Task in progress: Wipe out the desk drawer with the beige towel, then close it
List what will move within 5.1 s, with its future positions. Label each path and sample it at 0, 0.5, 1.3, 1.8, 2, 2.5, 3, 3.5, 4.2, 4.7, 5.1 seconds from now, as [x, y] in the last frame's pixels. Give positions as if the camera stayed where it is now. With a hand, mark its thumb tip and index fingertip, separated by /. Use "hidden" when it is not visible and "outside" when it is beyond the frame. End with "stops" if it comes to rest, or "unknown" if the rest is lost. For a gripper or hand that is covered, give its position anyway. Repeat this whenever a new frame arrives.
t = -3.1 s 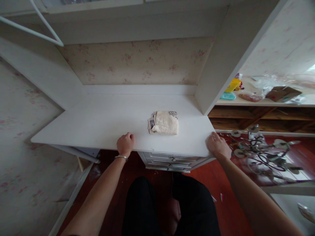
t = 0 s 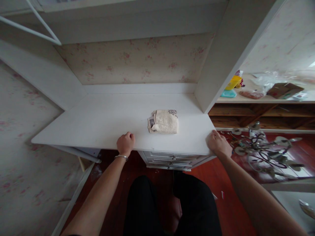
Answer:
beige patterned towel: [164, 122] [164, 122] [164, 122] [164, 122] [164, 122] [164, 122] [164, 122] [164, 122] [166, 122] [165, 129] [165, 135]
white desk drawer with wooden interior: [172, 155] [172, 155] [172, 155] [171, 157] [171, 156] [176, 161] [177, 182] [180, 198] [181, 195] stops
left hand: [131, 135]/[130, 137] [130, 135]/[130, 137] [130, 135]/[130, 137] [130, 135]/[130, 137] [130, 135]/[130, 137] [130, 135]/[130, 137] [130, 135]/[130, 137] [138, 138]/[137, 137] [162, 133]/[170, 127] [162, 141]/[164, 139] [162, 152]/[165, 143]
right hand: [213, 133]/[213, 130] [213, 134]/[213, 132] [175, 165]/[173, 158] [174, 163]/[171, 157] [173, 163]/[171, 158] [174, 170]/[171, 168] [178, 217]/[173, 213] outside outside outside outside

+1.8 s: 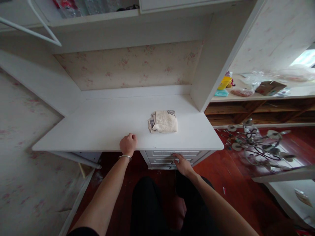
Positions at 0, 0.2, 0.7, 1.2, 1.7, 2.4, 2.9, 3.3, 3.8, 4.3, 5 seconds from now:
beige patterned towel: [164, 122] [164, 122] [164, 122] [164, 122] [164, 122] [165, 121] [165, 128] [166, 134] [165, 136] [176, 143] [179, 176]
white desk drawer with wooden interior: [173, 154] [173, 154] [177, 158] [180, 176] [184, 191] stops
left hand: [132, 136]/[132, 138] [132, 136]/[132, 138] [132, 136]/[132, 138] [133, 136]/[132, 138] [140, 138]/[139, 137] [163, 131]/[169, 126] [163, 139]/[165, 137] [164, 149]/[166, 141] [165, 154]/[170, 138] [169, 159]/[177, 148] [177, 192]/[182, 182]
right hand: [176, 160]/[172, 155] [175, 161]/[172, 155] [176, 167]/[173, 165] [183, 209]/[178, 207] outside/[183, 234] outside/[183, 234] outside [189, 233]/[182, 229] stops

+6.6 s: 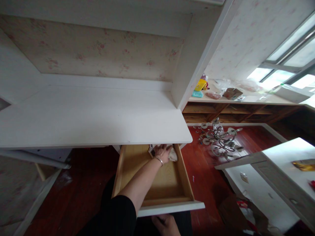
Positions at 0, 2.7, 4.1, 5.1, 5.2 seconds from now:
beige patterned towel: [165, 152] [142, 162] [140, 160] [144, 164] [144, 164]
left hand: [168, 159]/[171, 147] [137, 174]/[148, 168] [144, 167]/[146, 162] [146, 172]/[149, 167] [146, 172]/[149, 166]
right hand: [152, 217]/[148, 221] [152, 217]/[149, 216] [170, 181]/[171, 183] unknown

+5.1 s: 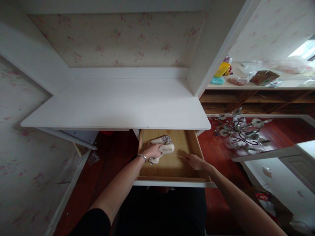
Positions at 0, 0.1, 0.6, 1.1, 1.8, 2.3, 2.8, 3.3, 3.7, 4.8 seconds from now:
beige patterned towel: [161, 147] [161, 147] [158, 147] [162, 150] [163, 138] [181, 137] [180, 138] [183, 158] [181, 164] [156, 135]
left hand: [164, 154]/[166, 150] [164, 154]/[166, 149] [159, 150]/[161, 145] [155, 150]/[154, 141] [166, 147]/[170, 137] [181, 141]/[185, 137] [186, 142]/[187, 139] [197, 162]/[189, 161] [190, 174]/[188, 171] [159, 137]/[161, 132]

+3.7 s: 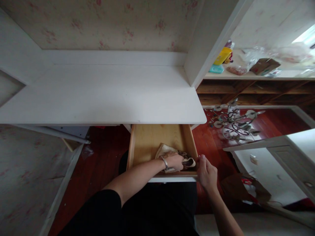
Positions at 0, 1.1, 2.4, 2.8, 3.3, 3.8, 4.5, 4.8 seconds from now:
beige patterned towel: [174, 159] [148, 130] [185, 134] [186, 138] [193, 161] [175, 168] [157, 168] [137, 159]
left hand: [183, 169]/[181, 166] [152, 132]/[154, 127] [189, 127]/[188, 128] [190, 136]/[190, 132] [187, 166]/[196, 163] [167, 170]/[174, 173] [148, 162]/[152, 165] [137, 159]/[136, 164]
right hand: [202, 157]/[195, 163] [194, 160]/[192, 165] [191, 159]/[191, 167] [202, 162]/[197, 166] [209, 162]/[201, 165] [213, 165]/[204, 169] [209, 165]/[201, 168] [207, 165]/[200, 168]

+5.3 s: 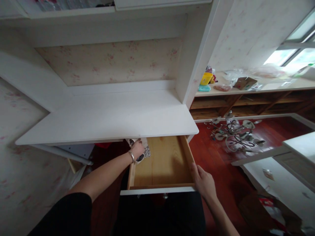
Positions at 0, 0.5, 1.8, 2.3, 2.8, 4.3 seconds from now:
beige patterned towel: [142, 149] [144, 146] [184, 145] [188, 151] [193, 179] [133, 168]
left hand: [141, 151]/[141, 154] [146, 146]/[145, 147] [186, 143]/[188, 139] [191, 160]/[197, 157] [195, 185]/[203, 184] [132, 180]/[141, 177]
right hand: [193, 165]/[192, 174] [190, 166]/[189, 174] [184, 174]/[186, 183] [208, 175]/[205, 186] [241, 186]/[240, 193] [214, 173]/[213, 178]

